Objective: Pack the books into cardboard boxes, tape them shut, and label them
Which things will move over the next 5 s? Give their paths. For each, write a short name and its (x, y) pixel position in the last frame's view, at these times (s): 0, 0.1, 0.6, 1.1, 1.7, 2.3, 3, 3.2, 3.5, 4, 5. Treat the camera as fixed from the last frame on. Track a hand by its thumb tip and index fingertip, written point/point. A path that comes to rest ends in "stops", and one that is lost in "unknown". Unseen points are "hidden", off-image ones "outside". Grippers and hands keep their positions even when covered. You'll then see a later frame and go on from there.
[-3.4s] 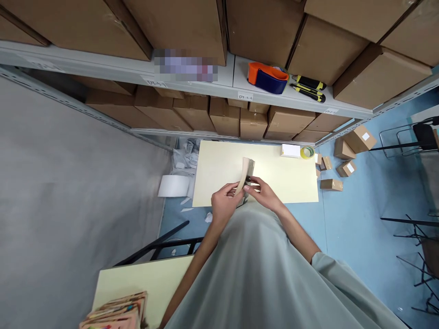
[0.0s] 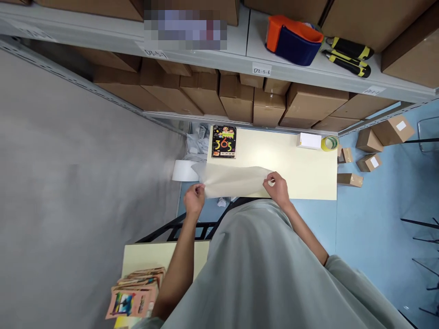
white foam wrap sheet: (233, 181) (240, 178) (303, 167) (296, 171) (270, 172) (238, 173) (232, 173) (231, 173) (232, 173) (248, 172) (275, 173)
left hand: (202, 186)/(203, 187) (207, 183)/(207, 184) (257, 174)/(255, 176) (275, 178)/(275, 178) (233, 177)/(232, 177) (202, 165)/(204, 160) (205, 158)/(205, 158) (204, 158)/(204, 158) (204, 153)/(205, 152) (223, 178)/(215, 174) (232, 175)/(230, 176)
right hand: (266, 180)/(267, 181) (275, 177)/(276, 177) (342, 166)/(342, 164) (335, 175)/(329, 173) (309, 178)/(309, 174) (282, 182)/(285, 178) (269, 198)/(267, 187) (272, 202)/(267, 190) (274, 203)/(269, 192) (297, 181)/(299, 178) (325, 181)/(325, 182)

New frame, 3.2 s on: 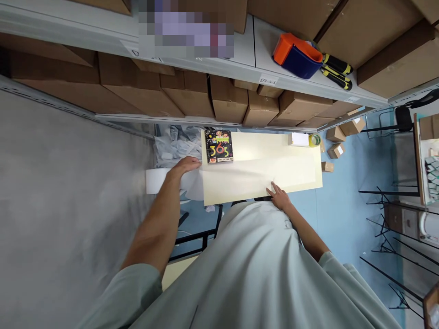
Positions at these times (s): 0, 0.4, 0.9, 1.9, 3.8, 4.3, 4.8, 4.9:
black 365 book: (219, 147) (219, 147) (219, 147) (219, 147) (264, 140) (304, 170) stops
white foam wrap sheet: (235, 178) (236, 178) (251, 175) (275, 172) (272, 166) (281, 170) stops
left hand: (198, 165)/(198, 165) (198, 161)/(198, 159) (223, 184)/(213, 180) (231, 179)/(229, 180) (265, 144)/(258, 141) (309, 171)/(298, 169) (299, 171)/(297, 170) (299, 172)/(297, 170)
right hand: (274, 198)/(267, 188) (275, 199)/(268, 190) (292, 176)/(292, 173) (313, 173)/(312, 173) (275, 172)/(278, 173) (314, 168)/(305, 169) (310, 168)/(307, 167) (310, 169)/(307, 168)

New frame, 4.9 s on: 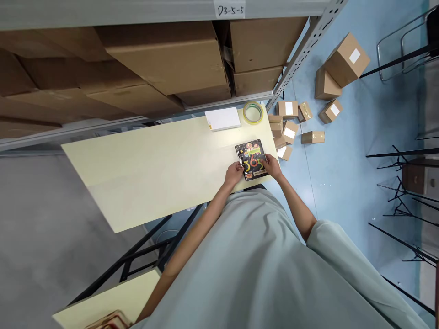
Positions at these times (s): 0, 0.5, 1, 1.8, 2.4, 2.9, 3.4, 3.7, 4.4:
black 365 book: (252, 160) (255, 159) (255, 159) (254, 160) (231, 166) (227, 167) (227, 167) (226, 168) (206, 175)
white foam wrap sheet: (189, 181) (189, 181) (185, 184) (181, 184) (171, 188) (171, 187) (171, 186) (170, 189) (141, 201)
left hand: (244, 167)/(243, 164) (246, 169)/(245, 163) (247, 171)/(245, 165) (244, 167)/(244, 165) (234, 171)/(231, 166) (217, 173)/(216, 169) (216, 173)/(215, 170) (215, 173)/(215, 168) (206, 183)/(210, 177)
right hand: (259, 159)/(260, 157) (264, 160)/(264, 157) (268, 158)/(271, 154) (260, 158)/(267, 159) (234, 174)/(236, 170) (242, 162)/(243, 161) (234, 164)/(239, 162) (232, 168)/(237, 165) (203, 181)/(205, 176)

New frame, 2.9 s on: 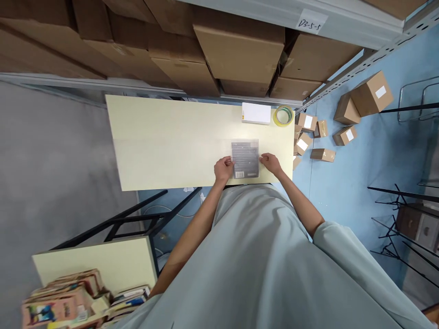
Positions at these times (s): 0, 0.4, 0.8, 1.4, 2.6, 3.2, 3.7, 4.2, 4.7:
black 365 book: (245, 159) (244, 160) (244, 160) (227, 160) (218, 160) (236, 161) (232, 164) (208, 163) (206, 162)
white foam wrap sheet: (192, 162) (192, 161) (191, 164) (166, 166) (171, 162) (173, 165) (156, 167) (146, 169) (163, 166)
left hand: (233, 162)/(233, 158) (232, 162)/(232, 159) (231, 162)/(232, 157) (222, 169)/(226, 164) (206, 165)/(207, 162) (227, 167)/(226, 163) (222, 169)/(224, 163) (197, 165)/(203, 165) (195, 167)/(197, 161)
right hand: (259, 159)/(259, 158) (252, 158)/(256, 158) (250, 161)/(255, 160) (223, 165)/(226, 161) unknown

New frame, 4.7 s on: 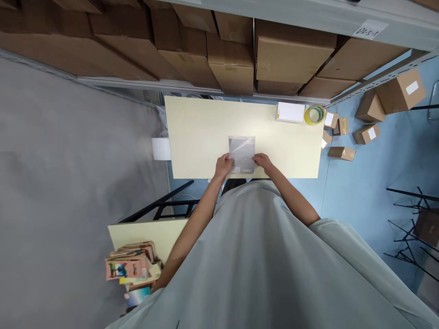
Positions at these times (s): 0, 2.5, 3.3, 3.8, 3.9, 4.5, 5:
black 365 book: (241, 154) (249, 155) (266, 156) (262, 155) stops
white foam wrap sheet: (209, 156) (214, 156) (223, 155) (214, 151) stops
left hand: (232, 159)/(233, 154) (243, 160)/(240, 156) (255, 149)/(251, 155) (255, 144)/(248, 154) stops
right hand: (250, 156)/(254, 158) (256, 160)/(261, 160) (257, 149)/(264, 159) (254, 148)/(259, 158) (253, 148)/(258, 157) (256, 150)/(257, 159) (256, 150)/(257, 160)

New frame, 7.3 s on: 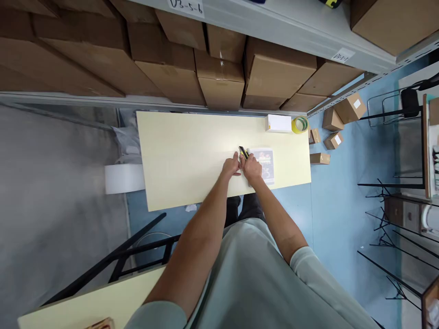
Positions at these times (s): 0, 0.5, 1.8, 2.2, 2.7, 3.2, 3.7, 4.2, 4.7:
slim yellow and black utility knife: (244, 154) (244, 154) (244, 156) (244, 159) (245, 165) (246, 172) (246, 181) (247, 188) (248, 193)
right hand: (240, 156)/(248, 159) (241, 158)/(249, 160) (242, 160)/(250, 161) (243, 163)/(251, 163) (245, 171)/(252, 170) (245, 178)/(252, 177) (246, 186)/(253, 185) (247, 194)/(254, 193) (248, 198)/(255, 198)

